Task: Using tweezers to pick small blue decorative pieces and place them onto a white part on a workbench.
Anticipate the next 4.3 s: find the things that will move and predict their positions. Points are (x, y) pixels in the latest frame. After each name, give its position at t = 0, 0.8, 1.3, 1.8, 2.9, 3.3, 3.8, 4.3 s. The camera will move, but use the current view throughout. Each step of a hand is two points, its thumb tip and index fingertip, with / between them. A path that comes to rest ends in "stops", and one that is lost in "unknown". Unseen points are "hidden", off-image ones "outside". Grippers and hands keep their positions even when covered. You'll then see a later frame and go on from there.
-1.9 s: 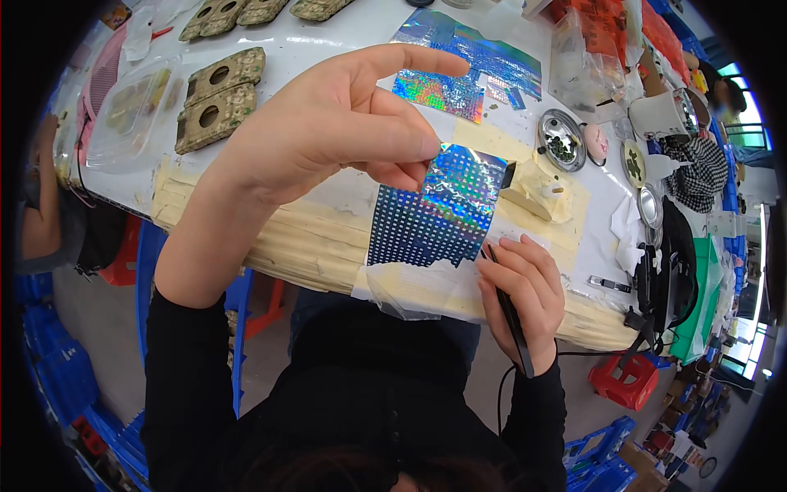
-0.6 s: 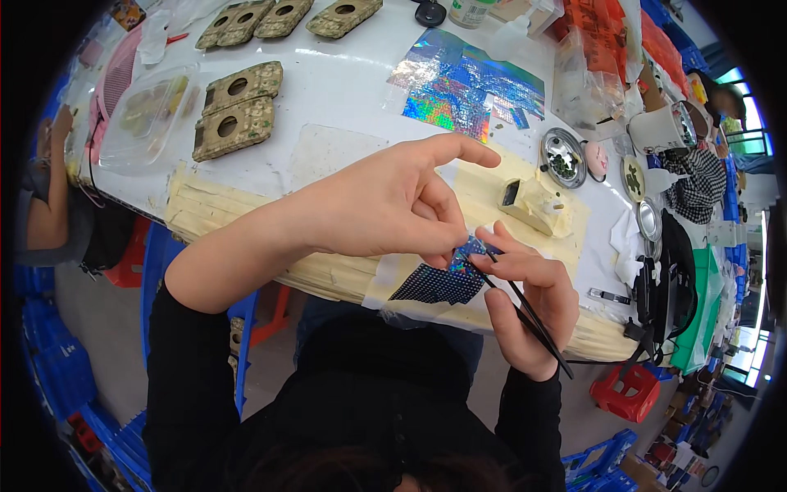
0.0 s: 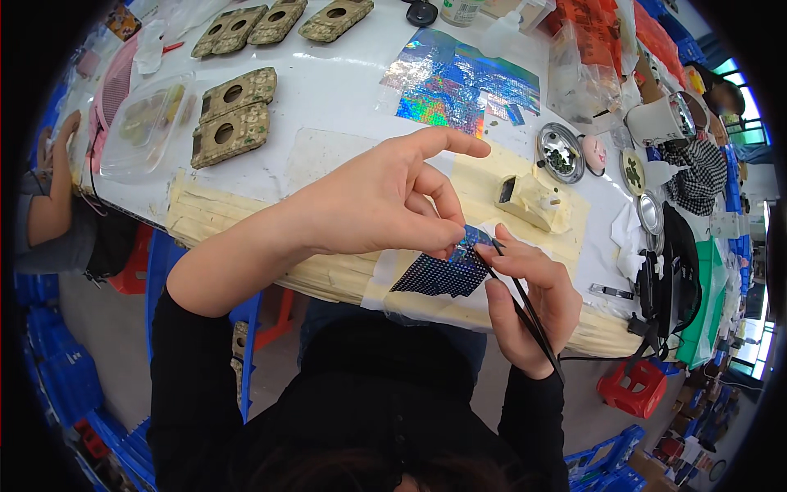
blue holographic perforated sheet: (446, 267) (446, 269) (445, 271) (445, 266) (453, 273) (442, 265) (437, 224) (445, 249)
black tweezers: (526, 315) (527, 316) (524, 319) (503, 336) (549, 279) (558, 291) (514, 308) (561, 323)
left hand: (457, 238)/(483, 158) (454, 238)/(480, 155) (464, 234)/(481, 157) (463, 228)/(477, 157) (465, 241)/(486, 162) (450, 234)/(478, 158) (436, 180)/(461, 106) (455, 214)/(475, 141)
right hand: (482, 278)/(494, 259) (483, 272)/(493, 261) (480, 275)/(495, 261) (455, 283)/(477, 248) (528, 264)/(497, 239) (529, 286)/(520, 245) (491, 279)/(486, 259) (521, 295)/(527, 282)

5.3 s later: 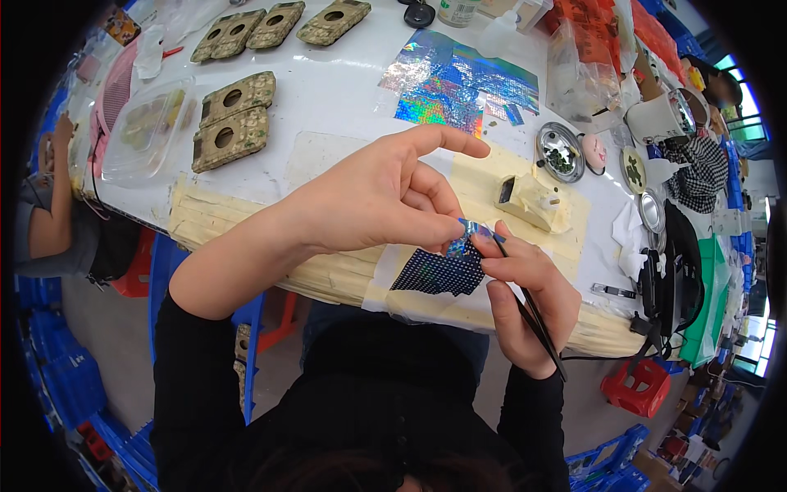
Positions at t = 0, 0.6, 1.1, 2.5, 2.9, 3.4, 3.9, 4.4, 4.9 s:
blue holographic perforated sheet: (444, 266) (446, 265) (445, 267) (450, 271) (452, 263) (442, 218) (442, 225) (444, 273) (448, 272)
left hand: (457, 233)/(481, 157) (457, 231)/(477, 154) (462, 231)/(480, 160) (465, 236)/(482, 160) (459, 232)/(478, 155) (440, 176)/(455, 100) (444, 186)/(461, 114) (459, 244)/(484, 171) (455, 241)/(482, 165)

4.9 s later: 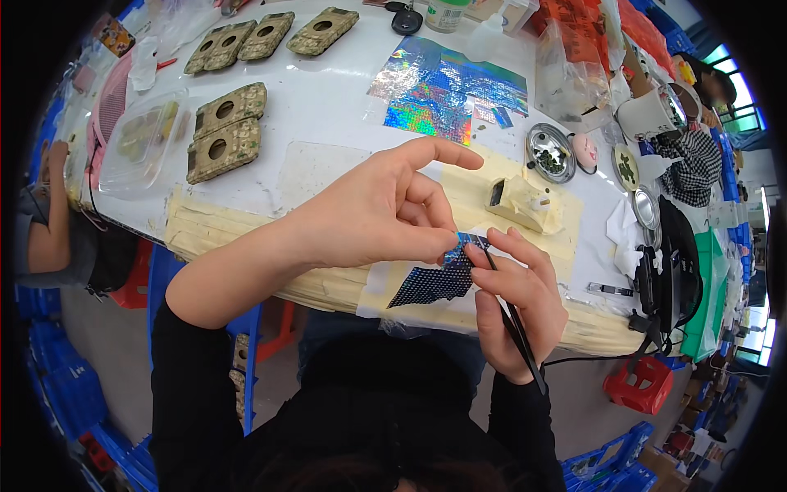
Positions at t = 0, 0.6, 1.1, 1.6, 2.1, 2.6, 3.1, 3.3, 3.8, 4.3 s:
blue holographic perforated sheet: (440, 277) (437, 278) (436, 280) (446, 281) (441, 295) (442, 296) (442, 296) (442, 295) (442, 295) hidden
black tweezers: (514, 323) (510, 320) (510, 322) (531, 318) (555, 298) stops
left hand: (447, 246)/(472, 169) (445, 246)/(472, 164) (453, 246)/(472, 169) (459, 247)/(476, 173) (450, 265)/(477, 191) stops
right hand: (472, 285)/(477, 272) (471, 279)/(474, 266) (470, 283)/(477, 272) (475, 302)/(500, 263) (505, 297)/(497, 270) (506, 294)/(494, 270) (505, 293)/(495, 270) (505, 294)/(495, 271) (505, 293)/(496, 270) (512, 293)/(498, 272)

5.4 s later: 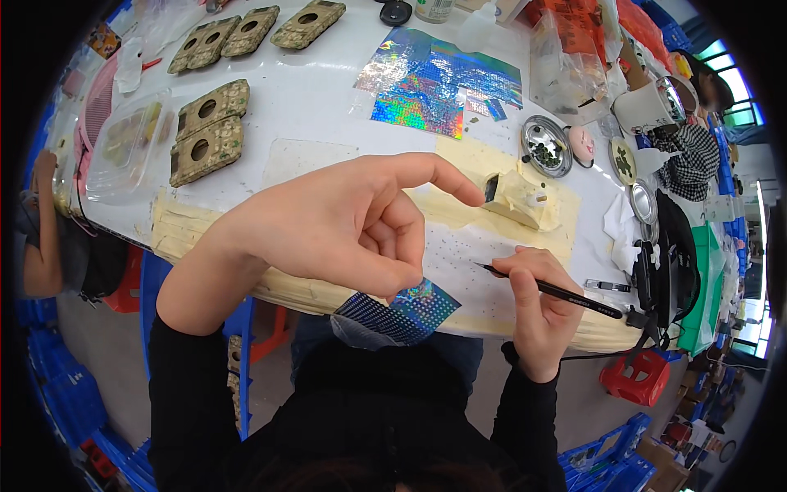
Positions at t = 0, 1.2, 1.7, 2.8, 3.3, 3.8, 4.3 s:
blue holographic perforated sheet: (400, 312) (413, 302) (423, 293) (431, 288) stops
black tweezers: (550, 289) (564, 296) (524, 338) (527, 321) (520, 326) stops
left hand: (406, 284)/(464, 200) (422, 274)/(467, 194) (428, 264)/(464, 186) (432, 264)/(466, 179) (431, 263)/(462, 179) (437, 258)/(462, 182) (435, 255)/(460, 182)
right hand: (508, 270)/(501, 265) (535, 285)/(527, 261) (469, 344)/(473, 289) (485, 313)/(483, 267) (461, 314)/(475, 272) (458, 311)/(473, 274) (455, 307)/(471, 274)

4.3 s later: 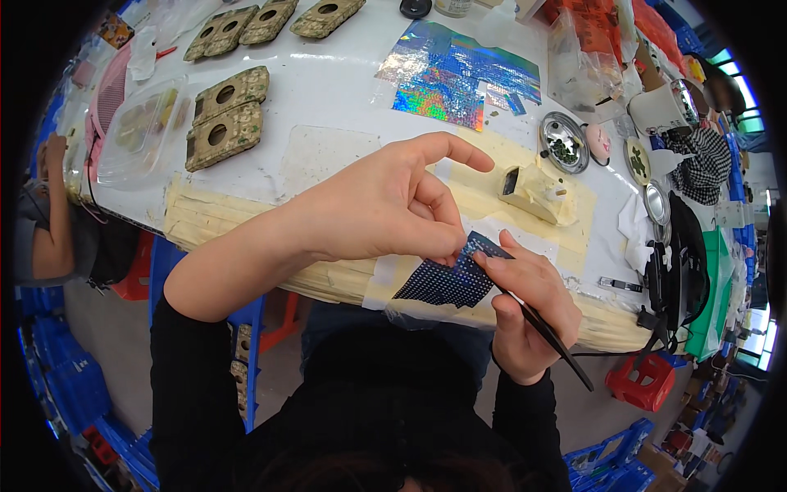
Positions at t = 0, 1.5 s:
black tweezers: (539, 323) (518, 360)
right hand: (475, 297)/(492, 264) (449, 329)/(467, 282)

